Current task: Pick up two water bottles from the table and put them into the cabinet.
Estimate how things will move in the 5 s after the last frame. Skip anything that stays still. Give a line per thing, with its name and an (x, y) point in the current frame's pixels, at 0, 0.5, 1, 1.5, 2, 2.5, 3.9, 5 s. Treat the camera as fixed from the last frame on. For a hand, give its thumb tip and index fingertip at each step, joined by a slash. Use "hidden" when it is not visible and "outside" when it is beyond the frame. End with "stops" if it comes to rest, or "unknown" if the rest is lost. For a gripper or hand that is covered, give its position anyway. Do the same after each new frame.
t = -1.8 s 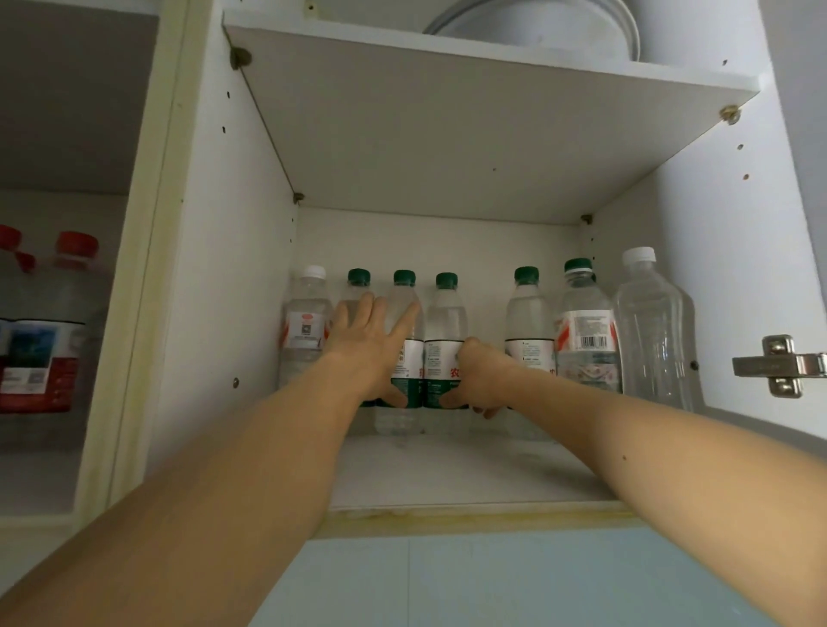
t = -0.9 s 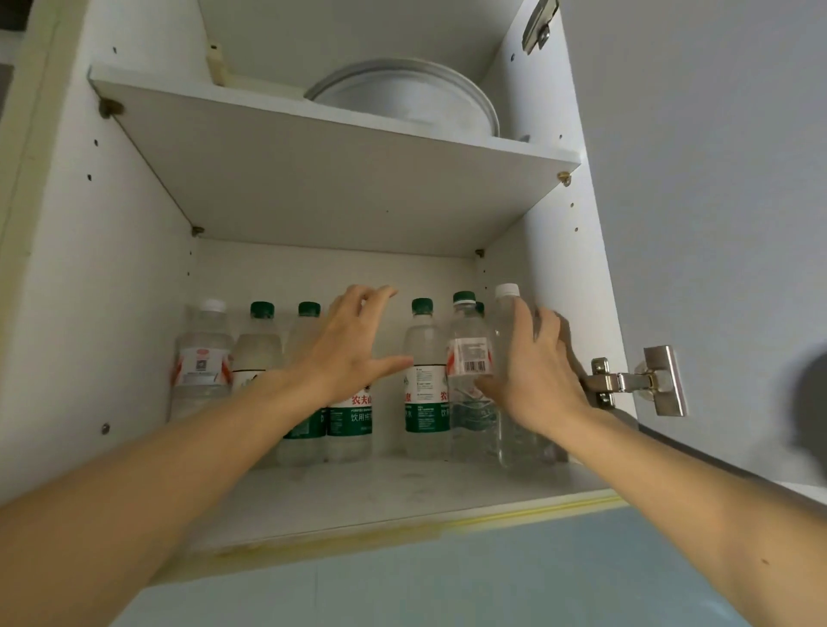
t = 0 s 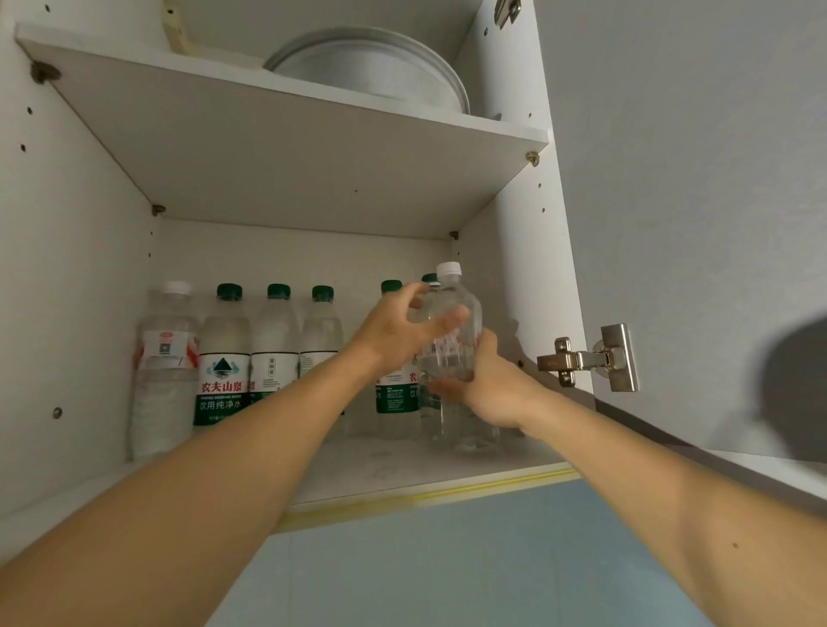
clear unlabeled bottle with white cap: (456, 356) (384, 360) (224, 371) (224, 351) stops
green-capped bottle with red and white label: (430, 291) (443, 356) (437, 356) (438, 354) (440, 353) (438, 356) (392, 358) (397, 358)
green-capped water bottle with green label: (395, 381) (395, 381) (395, 381) (395, 381) (396, 359) (369, 366) (361, 364) (356, 323)
left hand: (467, 310)/(433, 287) (411, 340)/(382, 282) (264, 353)/(208, 275) (392, 317)/(377, 266) (413, 343)/(386, 297) (389, 354)/(369, 275) (372, 400)/(374, 305) (417, 377)/(419, 312)
right hand: (423, 379)/(466, 324) (438, 408)/(419, 380) (410, 380)/(451, 344) (410, 379)/(448, 343) (414, 378)/(449, 338) (417, 383)/(449, 342) (406, 407)/(408, 305) (443, 394)/(429, 316)

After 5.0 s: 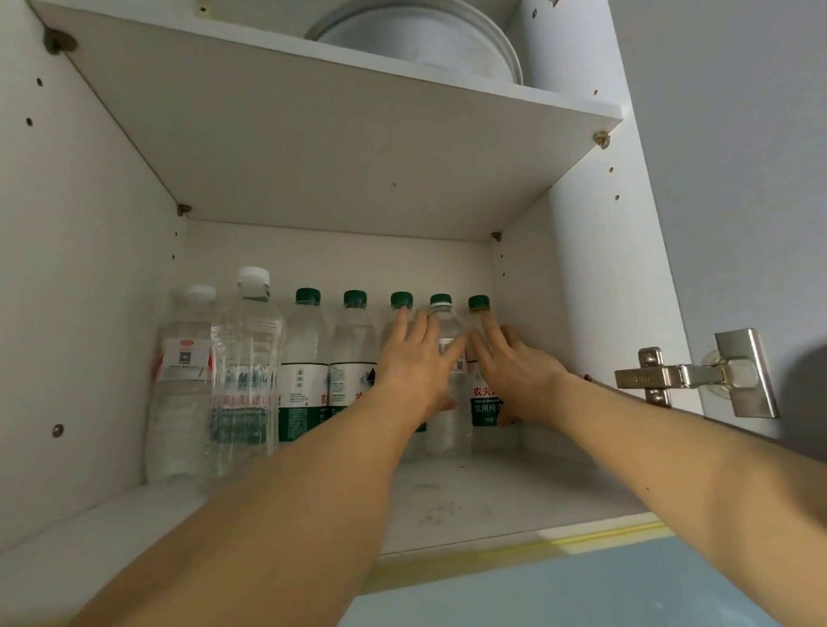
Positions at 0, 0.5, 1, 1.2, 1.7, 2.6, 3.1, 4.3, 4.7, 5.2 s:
green-capped bottle with red and white label: (447, 372) (442, 336) stops
green-capped water bottle with green label: (402, 330) (399, 377) stops
left hand: (461, 394)/(462, 321) (439, 384)/(437, 323) (352, 279)/(339, 323) (187, 390)/(198, 471) unknown
right hand: (490, 413)/(472, 325) (493, 398)/(484, 331) (427, 342)/(419, 346) (310, 476)/(294, 503) unknown

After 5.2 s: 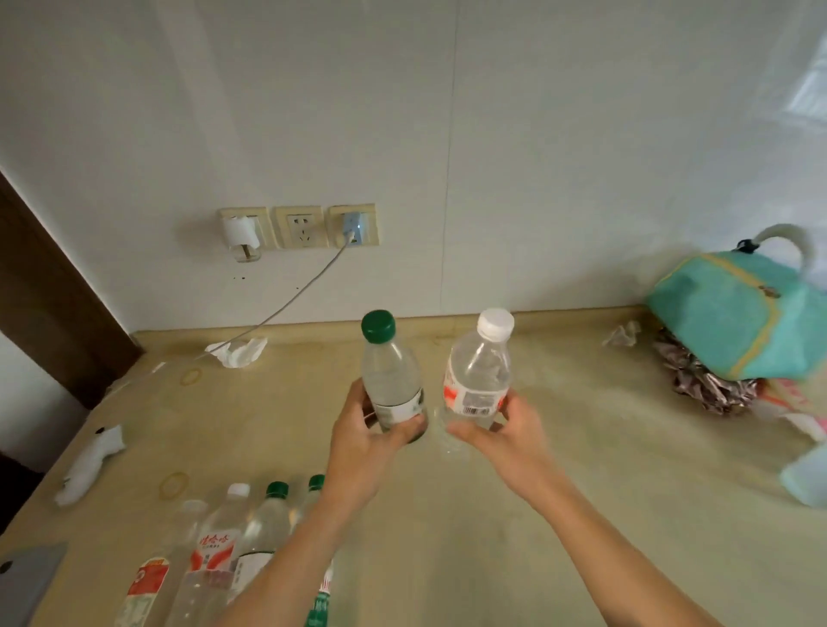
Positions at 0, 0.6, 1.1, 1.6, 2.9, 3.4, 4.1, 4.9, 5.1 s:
white-capped bottle with red and white barcode label: (477, 381) hidden hidden outside hidden hidden hidden hidden hidden
green-capped water bottle with green label: (393, 379) outside outside outside hidden hidden hidden hidden hidden
green-capped water bottle with green label: (314, 498) (314, 498) (314, 498) (314, 498) (314, 498) (300, 571) (397, 563) (404, 447) (401, 445)
green-capped water bottle with green label: (261, 543) (261, 543) (261, 543) (261, 543) (261, 543) (261, 543) (313, 572) (340, 461) (343, 462)
left hand: (426, 422)/(392, 381) outside outside outside (261, 401)/(263, 402) (266, 560)/(259, 473) (345, 521)/(307, 490) (367, 465)/(341, 420) (370, 469)/(340, 420)
right hand: (445, 427)/(465, 386) outside outside outside (310, 415)/(318, 411) (288, 531)/(343, 483) (370, 518)/(405, 501) (392, 460)/(422, 409) (390, 458)/(415, 406)

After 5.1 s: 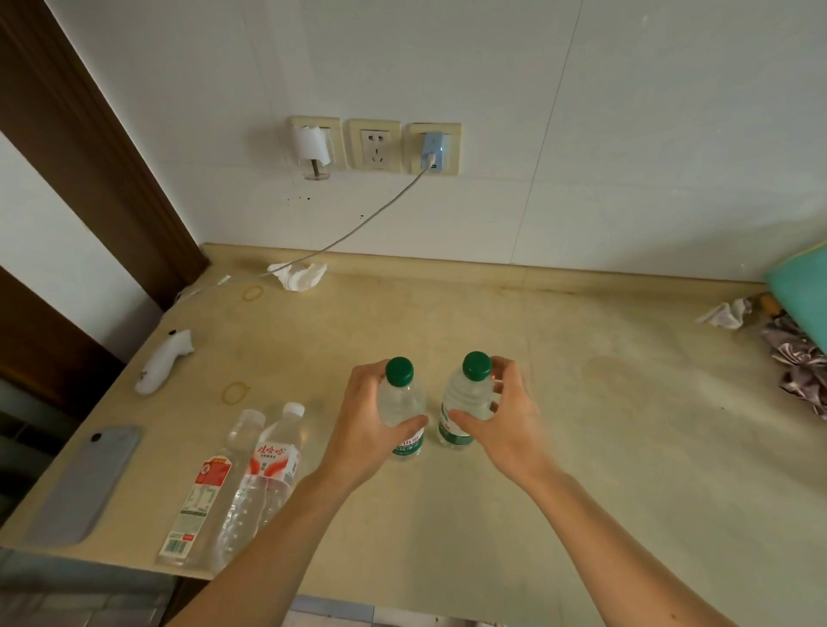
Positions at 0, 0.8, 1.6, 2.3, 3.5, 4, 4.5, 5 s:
green-capped water bottle with green label: (403, 408) (402, 407) outside hidden hidden hidden hidden hidden
left hand: (426, 418)/(401, 364) (422, 444)/(400, 404) outside unknown
right hand: (447, 410)/(482, 361) (445, 439)/(462, 400) outside unknown

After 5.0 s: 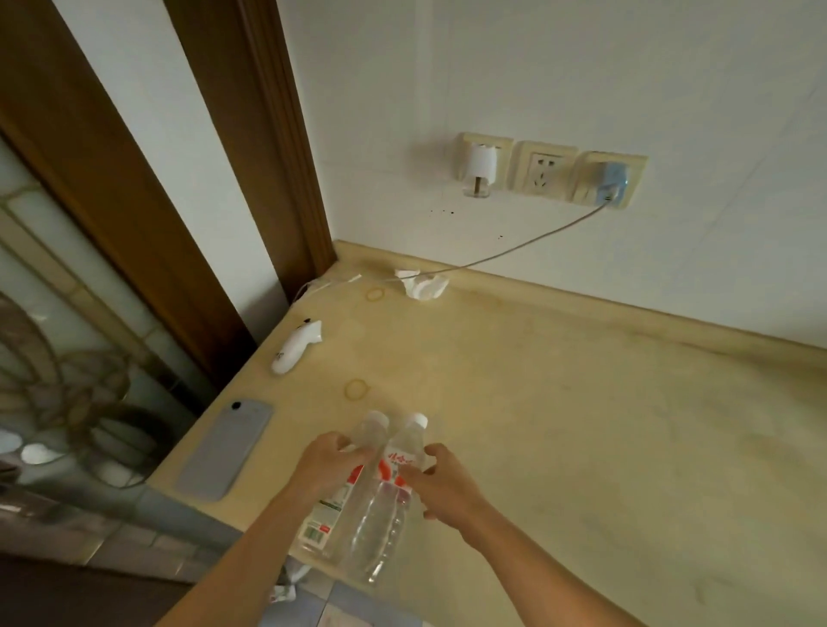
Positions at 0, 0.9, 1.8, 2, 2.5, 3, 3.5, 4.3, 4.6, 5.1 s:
white-capped Wahaha bottle with red label: (388, 498) (665, 580) (737, 475) (729, 469) (680, 462) (765, 423) hidden hidden hidden hidden
square clear bottle with red and green label: (344, 485) (600, 555) (650, 465) (647, 462) (619, 454) (668, 399) hidden hidden hidden hidden
left hand: (383, 445)/(363, 461) (621, 504)/(586, 502) (634, 468)/(628, 424) (637, 474)/(622, 416) (632, 502)/(597, 441) (670, 456)/(640, 399) outside unknown
right hand: (399, 466)/(423, 443) (638, 534)/(661, 513) (671, 481)/(715, 429) (668, 481)/(711, 423) (636, 507)/(660, 459) (683, 468)/(720, 424) outside unknown

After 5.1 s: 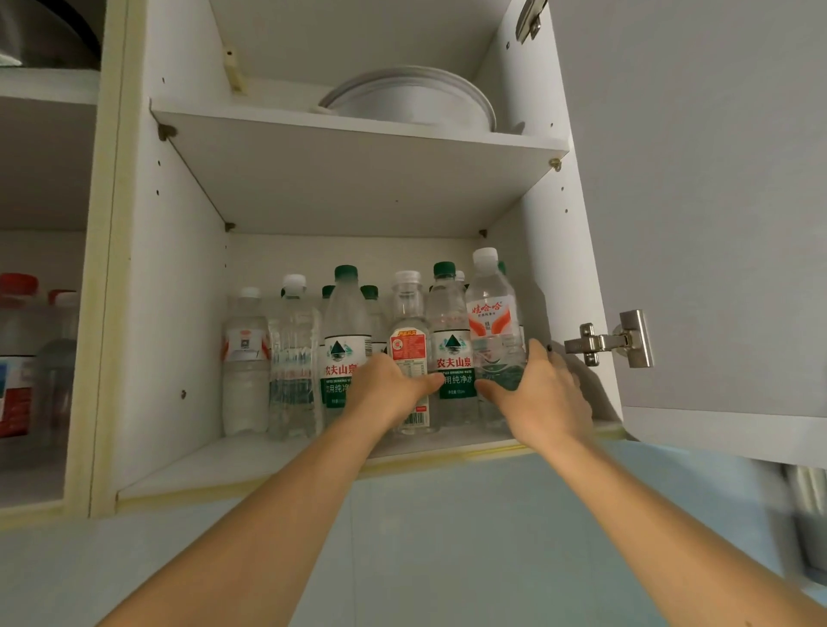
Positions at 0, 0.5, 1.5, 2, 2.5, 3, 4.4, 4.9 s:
clear unlabeled bottle with white cap: (295, 358) (295, 358) (265, 354) (242, 371) (242, 366) (228, 374) (231, 362) (231, 362)
green-capped water bottle with green label: (345, 346) (345, 346) (315, 354) (296, 356) (295, 356) (283, 357) stops
white-capped Wahaha bottle with red label: (495, 336) (496, 338) (496, 338) (496, 338) (496, 338) (496, 338) (498, 335) (521, 332)
square clear bottle with red and green label: (410, 352) (410, 347) (410, 347) (410, 347) (410, 347) (410, 347) (410, 351) (392, 353)
left hand: (442, 373)/(419, 385) (355, 324)/(317, 298) (295, 370)/(260, 332) (265, 356)/(267, 258) (241, 359)/(259, 287) (225, 353)/(229, 276) (453, 383)/(388, 315) (430, 385)/(373, 324)
right hand: (476, 378)/(521, 349) (471, 373)/(506, 318) (309, 389)/(332, 344) (290, 390)/(310, 352) (288, 389)/(307, 361) (274, 392)/(290, 365) (470, 370)/(517, 311) (503, 371)/(548, 301)

